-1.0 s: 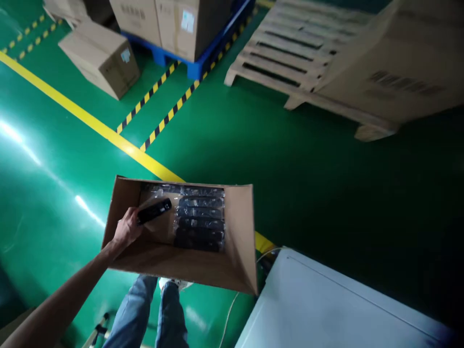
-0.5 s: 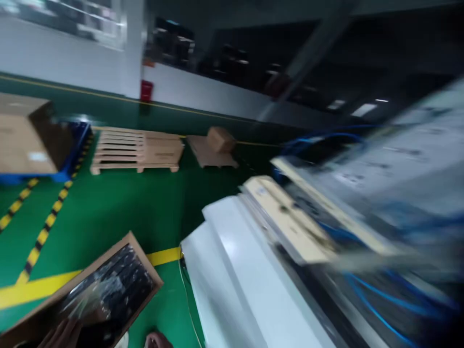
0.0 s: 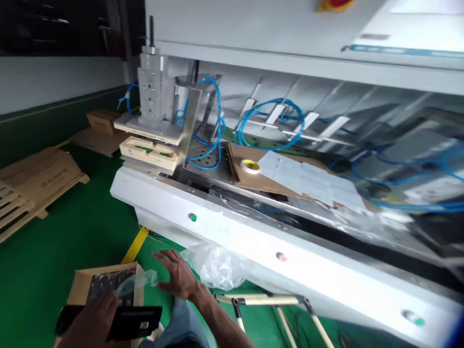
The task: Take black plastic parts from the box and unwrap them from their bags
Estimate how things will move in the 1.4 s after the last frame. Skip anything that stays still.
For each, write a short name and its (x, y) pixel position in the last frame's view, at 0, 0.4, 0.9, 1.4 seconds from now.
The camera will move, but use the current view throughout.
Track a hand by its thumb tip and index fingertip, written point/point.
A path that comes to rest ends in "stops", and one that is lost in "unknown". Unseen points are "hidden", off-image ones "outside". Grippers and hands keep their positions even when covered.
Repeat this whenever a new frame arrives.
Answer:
long black plastic part: (110, 321) (134, 297) (157, 300) (143, 265)
clear plastic bag: (133, 285) (156, 280) (164, 275) (181, 289)
left hand: (97, 326)/(118, 302) (125, 304)/(142, 286) (142, 302)/(149, 278) (158, 287)/(153, 261)
right hand: (158, 288)/(150, 255) (182, 270)/(174, 265) (176, 297)/(171, 265) (202, 284)/(193, 275)

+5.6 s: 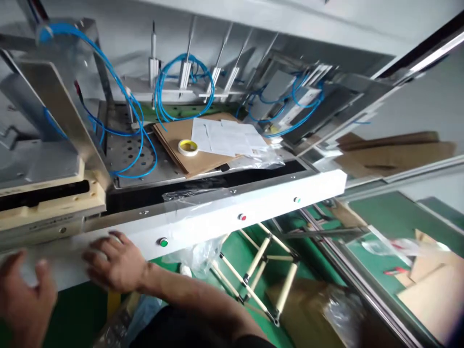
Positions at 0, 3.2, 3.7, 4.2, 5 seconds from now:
long black plastic part: hidden outside outside outside (227, 347)
clear plastic bag: hidden outside outside outside (220, 342)
left hand: (67, 270)/(49, 251) outside outside outside (231, 347)/outside

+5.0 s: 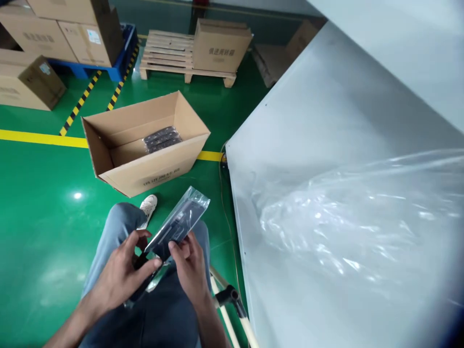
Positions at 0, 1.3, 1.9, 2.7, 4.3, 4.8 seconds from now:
long black plastic part: (164, 246) (137, 243) (124, 245) (129, 251) (154, 287) (159, 306)
clear plastic bag: (172, 235) (134, 231) (122, 236) (129, 246) (160, 290) (166, 309)
left hand: (158, 254)/(152, 237) (129, 269)/(152, 258) (122, 263)/(137, 248) (127, 265)/(139, 252) (147, 267)/(155, 269) (163, 291)/(170, 286)
right hand: (169, 238)/(169, 229) (147, 298)/(149, 293) (151, 294)/(153, 286) (164, 286)/(159, 293) (189, 263)/(186, 271) (190, 247)/(190, 246)

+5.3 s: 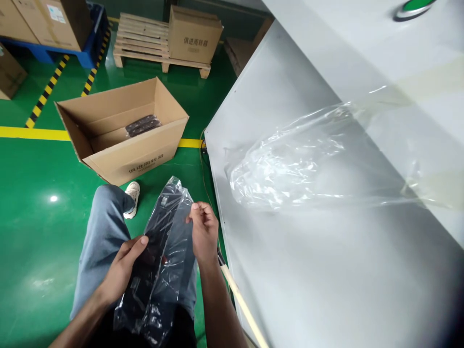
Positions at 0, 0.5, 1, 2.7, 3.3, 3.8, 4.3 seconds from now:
long black plastic part: (155, 254) (153, 258) (149, 265) (129, 238) (124, 242) (128, 245) (135, 271)
clear plastic bag: (161, 261) (163, 261) (159, 267) (145, 232) (142, 238) (146, 240) (153, 267)
right hand: (194, 201)/(191, 207) (196, 198)/(195, 198) (203, 202)/(205, 208) (163, 234)/(161, 242) (173, 233)/(170, 238) (185, 232)/(180, 226) (171, 209)/(175, 219)

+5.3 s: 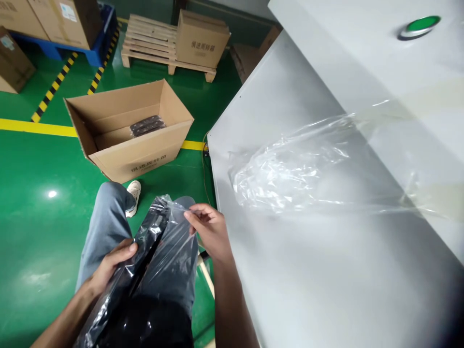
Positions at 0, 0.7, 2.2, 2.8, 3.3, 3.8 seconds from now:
long black plastic part: (129, 271) (124, 229) (144, 210) (142, 199) (157, 204) (139, 196)
clear plastic bag: (149, 271) (147, 231) (149, 204) (156, 194) (161, 195) (149, 190)
left hand: (139, 242)/(145, 249) (110, 203)/(138, 201) (144, 198)/(139, 201) (160, 212)/(148, 216) (158, 205)/(143, 222) (138, 193)/(132, 195)
right hand: (183, 209)/(188, 211) (178, 234)/(175, 214) (143, 243)/(137, 239) (139, 213)/(144, 196) (117, 215)/(114, 211) (167, 221)/(170, 211)

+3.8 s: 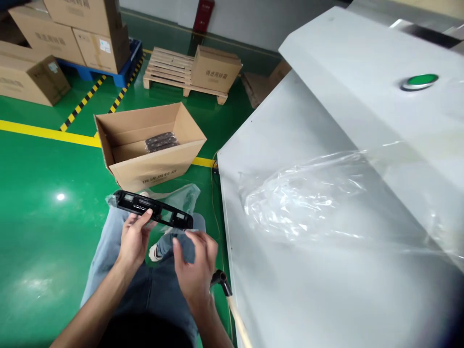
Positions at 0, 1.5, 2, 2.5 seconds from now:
long black plastic part: (154, 210) hidden (170, 205) (159, 197)
clear plastic bag: (163, 205) (164, 199) (164, 199) (167, 193)
right hand: (179, 238)/(182, 228) (142, 215)/(136, 224) (123, 228)/(120, 235) (163, 250)/(154, 245)

